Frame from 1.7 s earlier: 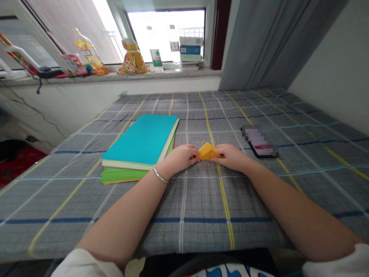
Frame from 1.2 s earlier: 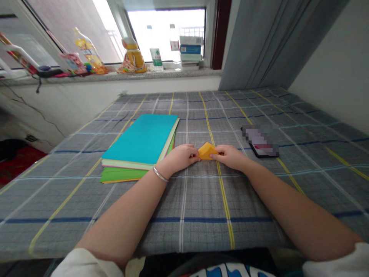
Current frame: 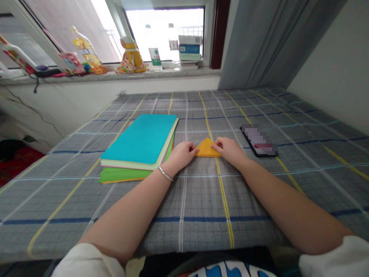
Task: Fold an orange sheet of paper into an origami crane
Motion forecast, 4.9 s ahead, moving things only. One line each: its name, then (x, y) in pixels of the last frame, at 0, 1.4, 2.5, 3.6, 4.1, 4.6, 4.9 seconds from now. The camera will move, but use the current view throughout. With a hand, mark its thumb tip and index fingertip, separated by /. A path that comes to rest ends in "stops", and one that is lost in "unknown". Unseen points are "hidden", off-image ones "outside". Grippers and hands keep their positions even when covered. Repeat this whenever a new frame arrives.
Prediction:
left hand: (197, 149)/(194, 153) (207, 148)/(207, 144) unknown
right hand: (212, 146)/(217, 149) (214, 147)/(217, 150) (220, 156)/(227, 158) (223, 160)/(233, 159) (227, 159)/(228, 157) (226, 159)/(228, 160) (228, 159)/(230, 160)

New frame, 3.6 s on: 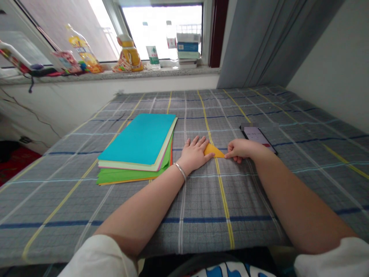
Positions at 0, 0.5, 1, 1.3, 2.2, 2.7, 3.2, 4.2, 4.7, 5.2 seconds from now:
folded orange paper: (213, 151) (213, 151) (212, 149) (212, 149) (207, 149) (207, 149) (205, 150) (209, 149) stops
left hand: (215, 153)/(210, 141) (213, 152)/(209, 140) (210, 153)/(207, 144) (208, 151)/(203, 151) (201, 149)/(201, 143) (200, 148)/(201, 147) (196, 153)/(193, 139) (207, 152)/(207, 142) stops
right hand: (223, 159)/(232, 158) (227, 159)/(227, 157) (225, 159)/(227, 159) (228, 158)/(229, 160) (213, 147)/(216, 149) (213, 146)/(207, 142) (212, 146)/(205, 143) (213, 145)/(207, 143) (213, 146)/(209, 143) (209, 152)/(209, 144)

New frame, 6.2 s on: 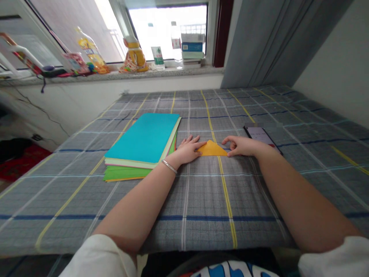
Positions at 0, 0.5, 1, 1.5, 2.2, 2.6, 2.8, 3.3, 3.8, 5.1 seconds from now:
folded orange paper: (211, 149) (211, 149) (213, 148) (212, 144) (211, 141) (210, 141) (210, 139) (210, 139) (210, 142) (211, 138)
left hand: (200, 153)/(206, 142) (191, 154)/(204, 139) (207, 155)/(208, 150) (211, 146)/(207, 146) (210, 146)/(210, 145) (204, 142)/(202, 144) (201, 140)/(200, 143) (207, 144)/(204, 146) (205, 144)/(203, 147) (203, 141)/(202, 131)
right hand: (228, 157)/(223, 146) (229, 157)/(223, 146) (223, 154)/(221, 150) (215, 145)/(213, 147) (215, 145)/(212, 147) (219, 142)/(216, 144) (225, 139)/(223, 141) (213, 144)/(213, 146) (215, 145)/(215, 148) (222, 141)/(221, 142)

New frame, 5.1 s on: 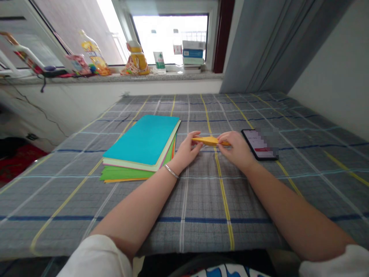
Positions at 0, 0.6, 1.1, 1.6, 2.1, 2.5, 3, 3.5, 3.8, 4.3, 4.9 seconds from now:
folded orange paper: (210, 141) (207, 142) (208, 147) (207, 148) (209, 149) (209, 149) (208, 155) (208, 157) stops
left hand: (202, 144)/(201, 135) (208, 145)/(208, 135) (210, 147)/(208, 134) (210, 147)/(209, 137) (207, 147)/(209, 137) (205, 148)/(211, 137) (199, 155)/(205, 148) (200, 153)/(198, 155) (204, 152)/(204, 151) (204, 157)/(203, 151) (207, 161)/(206, 148)
right hand: (220, 144)/(220, 145) (208, 152)/(211, 150) (207, 152)/(208, 140) (206, 152)/(208, 134) (212, 150)/(208, 133) (212, 149)/(208, 134) (218, 151)/(211, 148) (220, 155)/(212, 155) (213, 154)/(212, 156) (209, 160)/(203, 152) (207, 164)/(203, 153)

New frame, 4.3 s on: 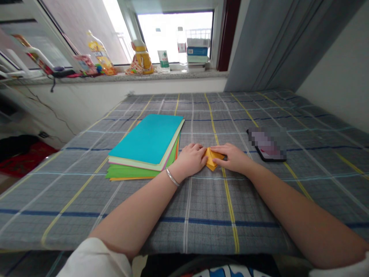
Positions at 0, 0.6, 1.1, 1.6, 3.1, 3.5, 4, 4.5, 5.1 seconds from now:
left hand: (208, 157)/(207, 151) (211, 161)/(211, 148) (211, 161)/(211, 148) (210, 153)/(214, 146) (202, 154)/(213, 148) (202, 158)/(214, 152) (206, 156)/(211, 146) (207, 157)/(212, 149) (210, 157)/(209, 145)
right hand: (213, 160)/(208, 151) (211, 164)/(207, 153) (210, 166)/(207, 152) (219, 155)/(213, 147) (224, 151)/(213, 151) (218, 156)/(215, 155) (212, 162)/(211, 149) (209, 164)/(211, 149) (211, 160)/(212, 145)

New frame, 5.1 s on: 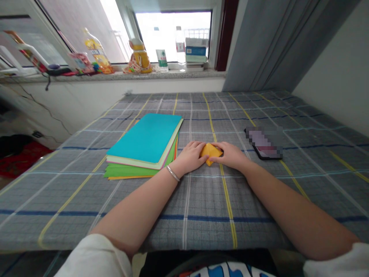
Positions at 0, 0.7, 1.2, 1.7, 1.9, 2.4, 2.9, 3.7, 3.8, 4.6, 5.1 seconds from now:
folded orange paper: (211, 152) (211, 146) (211, 146) (208, 149) (208, 147) (211, 143) (212, 144) (209, 143) (209, 142) (209, 152) (211, 157)
left hand: (208, 156)/(207, 144) (209, 149)/(208, 136) (208, 144)/(209, 141) (205, 141)/(202, 144) (204, 139)/(201, 143) (211, 149)/(209, 151) (205, 140)/(205, 149) (207, 143)/(204, 154) (207, 142)/(204, 154) (207, 140)/(207, 148) (209, 143)/(209, 152)
right hand: (209, 159)/(210, 144) (212, 147)/(210, 142) (209, 154)/(207, 149) (210, 155)/(207, 153) (210, 154)/(207, 154) (211, 148)/(209, 149) (210, 150)/(209, 149) (210, 145)/(217, 156) (211, 145)/(219, 157) (209, 146)/(204, 149) (210, 144)/(216, 151)

